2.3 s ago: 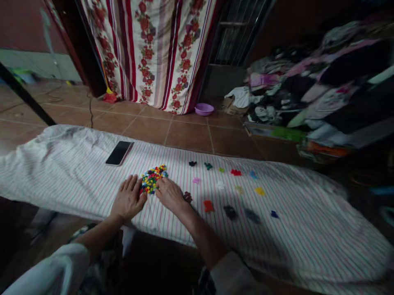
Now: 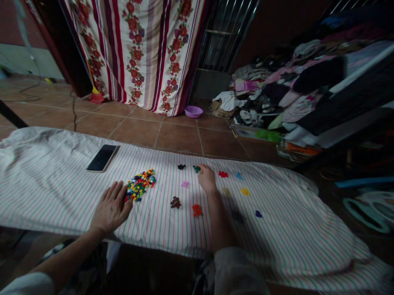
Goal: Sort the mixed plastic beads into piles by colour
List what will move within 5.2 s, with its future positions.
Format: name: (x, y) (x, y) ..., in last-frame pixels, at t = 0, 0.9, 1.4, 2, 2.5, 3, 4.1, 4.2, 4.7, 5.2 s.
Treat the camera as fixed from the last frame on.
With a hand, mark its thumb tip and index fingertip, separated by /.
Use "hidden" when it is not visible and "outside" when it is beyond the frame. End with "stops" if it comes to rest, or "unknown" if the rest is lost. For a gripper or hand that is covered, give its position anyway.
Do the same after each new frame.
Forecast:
dark green bead: hidden hidden hidden hidden hidden (160, 175) (199, 171) stops
right hand: (202, 171)/(195, 166) (203, 168)/(200, 160) (151, 188)/(146, 188) (145, 192)/(143, 192) (143, 194)/(141, 193) (163, 177)/(158, 177) (200, 173)/(197, 170) (200, 173)/(198, 168) stops

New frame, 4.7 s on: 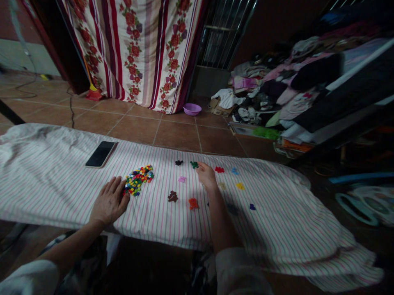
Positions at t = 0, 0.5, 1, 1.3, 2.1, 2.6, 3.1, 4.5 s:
dark green bead: hidden hidden hidden hidden hidden (155, 176) (155, 176) (198, 167)
right hand: (197, 168)/(195, 162) (198, 168)/(195, 162) (198, 168)/(195, 163) (197, 167)/(193, 162) (157, 178)/(152, 173) (156, 179)/(153, 177) (158, 178)/(153, 177) (200, 172)/(196, 165)

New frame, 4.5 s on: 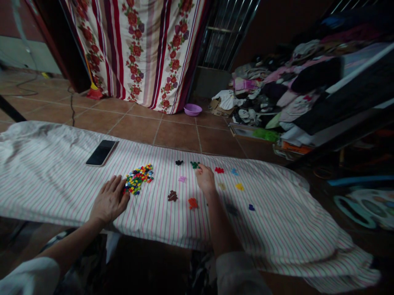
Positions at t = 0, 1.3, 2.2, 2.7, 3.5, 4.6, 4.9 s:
right hand: (199, 172)/(196, 165) (200, 171)/(197, 162) (198, 168)/(196, 160) (199, 169)/(196, 162) (197, 170)/(191, 166) (154, 179)/(151, 177) (153, 180)/(152, 178)

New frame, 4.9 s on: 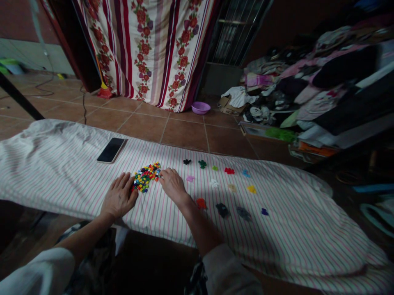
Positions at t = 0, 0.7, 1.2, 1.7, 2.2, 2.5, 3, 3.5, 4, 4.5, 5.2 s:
dark green bead: (160, 176) (165, 174) (198, 164) (200, 166) (200, 166) hidden hidden hidden hidden hidden hidden
black bead: hidden hidden hidden hidden hidden hidden hidden hidden hidden (156, 173) (189, 161)
right hand: (160, 178)/(159, 177) (168, 176)/(163, 174) (200, 166)/(197, 164) (203, 167)/(199, 165) (203, 168)/(197, 165) (203, 168)/(197, 165) (184, 167)/(178, 165) (161, 176)/(157, 177) (157, 176)/(156, 174) (156, 176)/(155, 175) (190, 164)/(186, 161)

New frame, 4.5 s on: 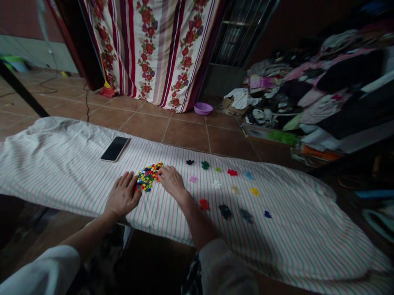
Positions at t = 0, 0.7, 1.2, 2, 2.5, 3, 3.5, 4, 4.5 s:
black bead: (159, 173) (192, 162) (193, 163) hidden hidden hidden hidden hidden hidden
dark grey bead: hidden hidden hidden hidden (166, 169) (167, 171) (184, 170) (221, 188) (220, 202)
right hand: (159, 176)/(159, 174) (194, 165)/(189, 162) (196, 166)/(192, 161) (180, 168)/(175, 165) (168, 172)/(164, 169) (169, 172)/(166, 171) (185, 172)/(183, 171) (226, 192)/(221, 192) (226, 205)/(221, 206)

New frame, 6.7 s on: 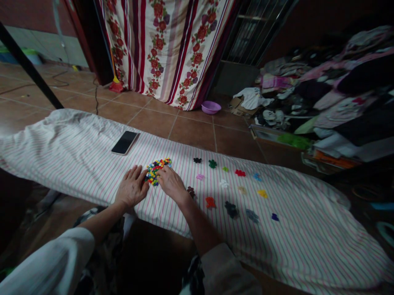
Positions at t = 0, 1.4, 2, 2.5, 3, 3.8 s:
grey bead: hidden hidden hidden (161, 173) (205, 177) (231, 201)
right hand: (158, 177)/(156, 176) (158, 174)/(155, 175) (157, 175)/(154, 174) (165, 176)/(161, 175) (209, 181)/(204, 177) (236, 203)/(231, 201)

